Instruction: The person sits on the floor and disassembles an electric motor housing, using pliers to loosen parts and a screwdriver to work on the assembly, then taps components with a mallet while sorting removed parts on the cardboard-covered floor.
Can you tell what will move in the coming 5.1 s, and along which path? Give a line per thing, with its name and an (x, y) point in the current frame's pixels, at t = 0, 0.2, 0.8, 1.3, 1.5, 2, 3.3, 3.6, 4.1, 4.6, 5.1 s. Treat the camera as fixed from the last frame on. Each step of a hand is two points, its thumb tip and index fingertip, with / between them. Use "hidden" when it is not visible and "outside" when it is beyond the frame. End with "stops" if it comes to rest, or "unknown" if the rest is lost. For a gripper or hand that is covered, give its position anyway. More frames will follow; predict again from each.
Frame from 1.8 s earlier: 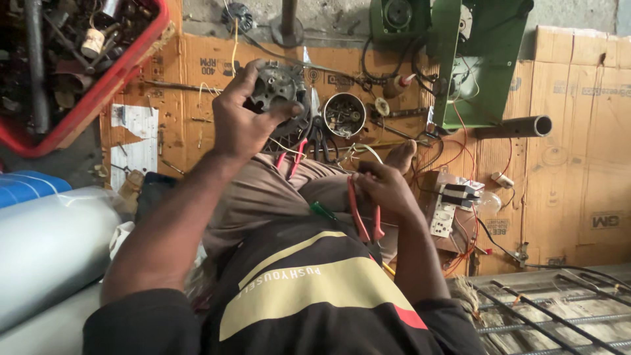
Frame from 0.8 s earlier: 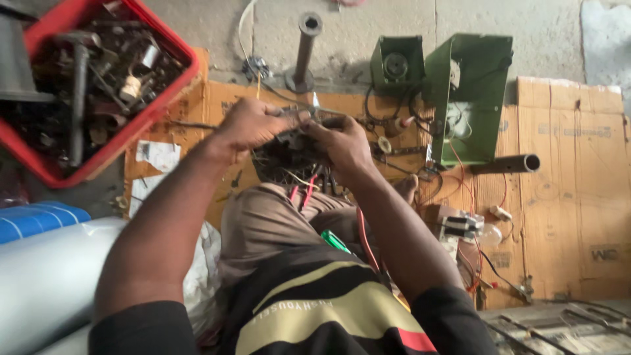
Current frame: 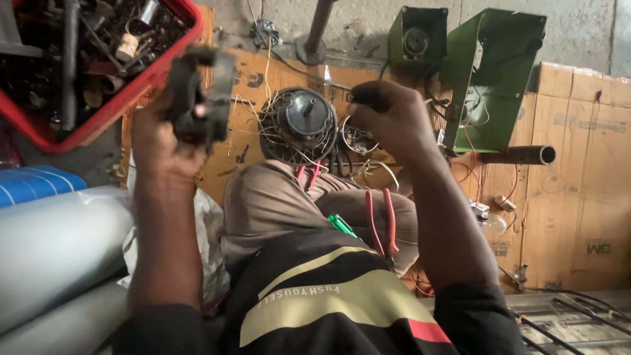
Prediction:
grey metal motor end cover: (202, 96) (215, 130) (241, 122) (242, 131) (232, 132) (217, 127) (183, 85) (305, 51) (375, 98) (372, 104) (373, 103)
oil bottle with red cap: (404, 105) (404, 105) (404, 105) (404, 105) (404, 105) (404, 105) (444, 100) (448, 109) (511, 71) (488, 42) (474, 38)
left hand: (170, 82)/(190, 79) (186, 123)/(214, 117) (225, 124)/(242, 120) (224, 132)/(238, 127) (217, 133)/(231, 127) (186, 128)/(199, 120) (140, 120)/(194, 83) (233, 41)/(309, 17) (327, 74)/(381, 79) (329, 85)/(376, 93) (328, 87)/(374, 99)
right hand: (350, 104)/(354, 88) (320, 115)/(325, 92) (323, 109)/(319, 105) (372, 87)/(373, 71) (376, 119)/(377, 105) (389, 129)/(391, 125) (449, 104)/(431, 105) (461, 118)/(443, 113) (515, 101)/(493, 85) (454, 88)/(476, 69) (440, 91)/(473, 66)

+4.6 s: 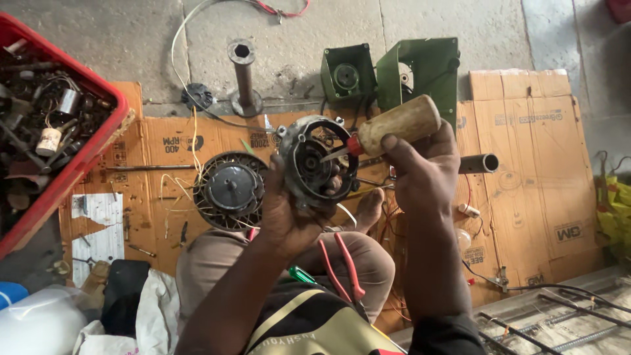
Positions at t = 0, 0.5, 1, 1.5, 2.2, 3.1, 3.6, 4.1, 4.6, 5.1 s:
grey metal motor end cover: (318, 163) (319, 162) (317, 161) (315, 162) (280, 144) (145, 183) (152, 186) (150, 189) (150, 190) (151, 195)
oil bottle with red cap: (396, 126) (387, 127) (386, 122) (377, 126) (416, 122) (293, 140) (287, 142) (286, 141) (285, 147) (272, 145)
left hand: (270, 154)/(321, 150) (270, 157)/(320, 156) (269, 155)/(318, 152) (264, 159)/(313, 156) (252, 170)/(268, 161) (144, 201)/(155, 194) (170, 212)/(168, 201) (171, 219)/(167, 198) (168, 221)/(163, 195) (174, 224)/(163, 202)
right hand: (392, 138)/(409, 115) (379, 143)/(406, 113) (375, 138)/(404, 105) (367, 143)/(397, 106) (438, 130)/(416, 115) (285, 154)/(304, 126) (279, 157)/(302, 127) (277, 156)/(298, 128) (278, 159)/(296, 135) (262, 161)/(285, 129)

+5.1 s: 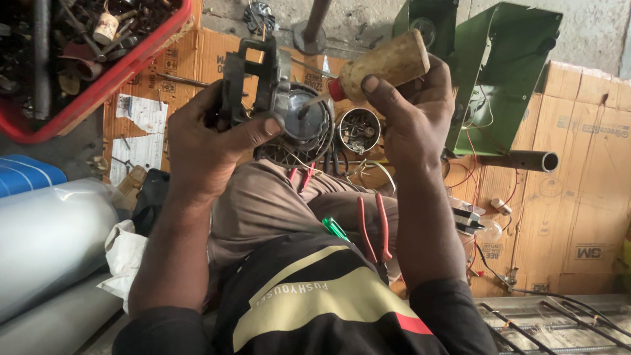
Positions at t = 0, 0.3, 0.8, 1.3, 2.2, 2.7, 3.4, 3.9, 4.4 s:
grey metal motor end cover: (254, 87) (251, 85) (263, 76) (300, 88) (307, 99) (299, 100) (299, 113) (292, 115) (276, 98)
oil bottle with red cap: (383, 67) (375, 66) (381, 63) (420, 127) (417, 132) (414, 134) (428, 110) (421, 105) hidden
left hand: (274, 123)/(258, 101) (272, 122)/(256, 99) (278, 114)/(261, 87) (319, 134)/(267, 58) (305, 141)/(285, 63) (304, 142)/(276, 68) (304, 153)/(293, 71) (297, 161)/(285, 76) (285, 151)/(277, 79)
right hand: (373, 80)/(401, 52) (363, 84)/(395, 49) (375, 76)/(399, 49) (436, 128)/(416, 121) (435, 129)/(411, 122) (434, 132)/(408, 124) (450, 98)/(431, 96) (436, 89)/(425, 86) (427, 124)/(415, 130)

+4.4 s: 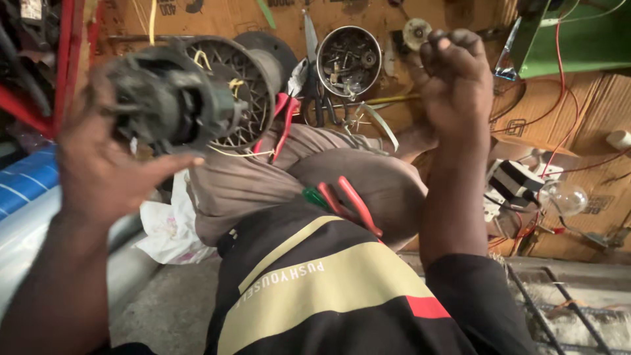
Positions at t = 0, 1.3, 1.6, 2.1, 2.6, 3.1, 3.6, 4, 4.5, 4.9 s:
grey metal motor end cover: (163, 99) (177, 55) (165, 62) (161, 60) (175, 52) (193, 49) (196, 40) (210, 24) (220, 65) (209, 87)
left hand: (204, 157)/(149, 75) (186, 94)/(176, 62) (182, 91)/(175, 56) (166, 94)/(149, 54) (187, 67)/(177, 50) (232, 86)/(171, 31) (233, 74)/(169, 30) (249, 56)/outside (269, 97)/(184, 31) (269, 106)/(173, 40)
right hand: (482, 29)/(458, 44) (352, 329)/(338, 285) (272, 186)/(279, 112) (204, 118)/(224, 23) (204, 117)/(222, 21) (234, 112)/(239, 43) (243, 98)/(246, 19) (239, 83)/(239, 4) (247, 75)/(249, 24) (357, 131)/(357, 107)

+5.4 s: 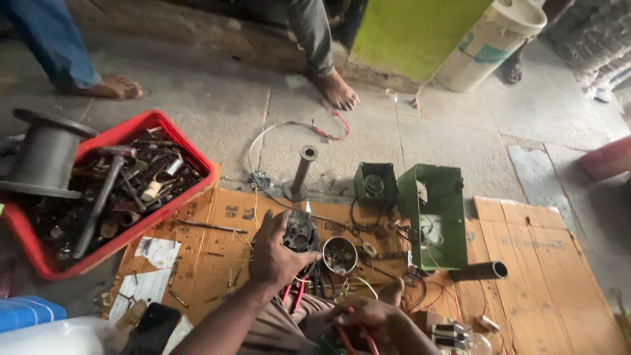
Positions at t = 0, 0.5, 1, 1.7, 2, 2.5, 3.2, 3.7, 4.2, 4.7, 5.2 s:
large red-handled pliers: (356, 335) (428, 289) (365, 330) (350, 270) (324, 266) (307, 248) (372, 292) outside outside stops
long thin metal bolt: (178, 298) (178, 298) (178, 298) (178, 298) (178, 298) (178, 298) (178, 298) (178, 298) (178, 298) (180, 281) (182, 266)
left hand: (317, 257)/(287, 213) (375, 303)/(359, 250) (337, 342)/(345, 329) (316, 268)/(283, 212) (318, 268)/(282, 217) (317, 266)/(280, 218) (317, 268)/(282, 217) (282, 265)/(243, 217) (173, 293)/(171, 302) (179, 270)/(173, 286) (190, 271)/(181, 276)
right hand: (337, 323)/(326, 317) (520, 272)/(515, 271) outside/(366, 350) (374, 284)/(354, 282) (344, 271)/(332, 290) (321, 263)/(314, 260) (396, 328)/(383, 313) outside (438, 335)/(433, 333) (415, 339)/(410, 333) (395, 338)/(391, 330)

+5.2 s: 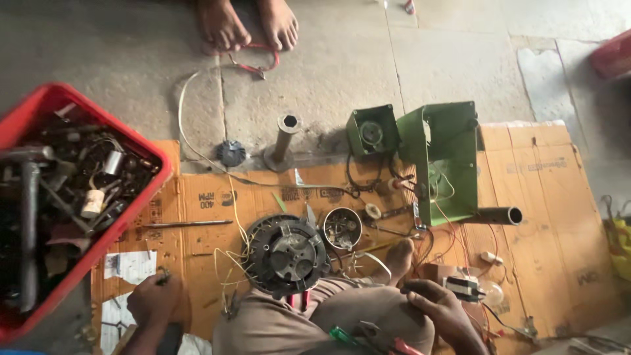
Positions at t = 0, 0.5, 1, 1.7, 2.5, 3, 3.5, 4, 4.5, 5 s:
long thin metal bolt: (164, 276) (293, 338) (312, 332) (283, 330) (347, 318) (302, 326) (218, 309) (210, 313) (224, 322) (248, 272)
left hand: (176, 267)/(168, 272) (279, 331)/(280, 320) (292, 316)/(294, 311) (265, 319)/(268, 303) (315, 313)/(319, 299) (279, 322)/(281, 312) (192, 323)/(189, 310) (185, 320)/(183, 305) (195, 317)/(196, 301) (223, 256)/(226, 248)
right hand: (410, 294)/(403, 284) (308, 346)/(304, 330) (309, 328)/(308, 316) (331, 310)/(326, 301) (356, 293)/(351, 290) (362, 290)/(352, 280) (375, 281)/(364, 276) (382, 275)/(373, 271) (401, 268)/(392, 264) (345, 241)/(337, 236)

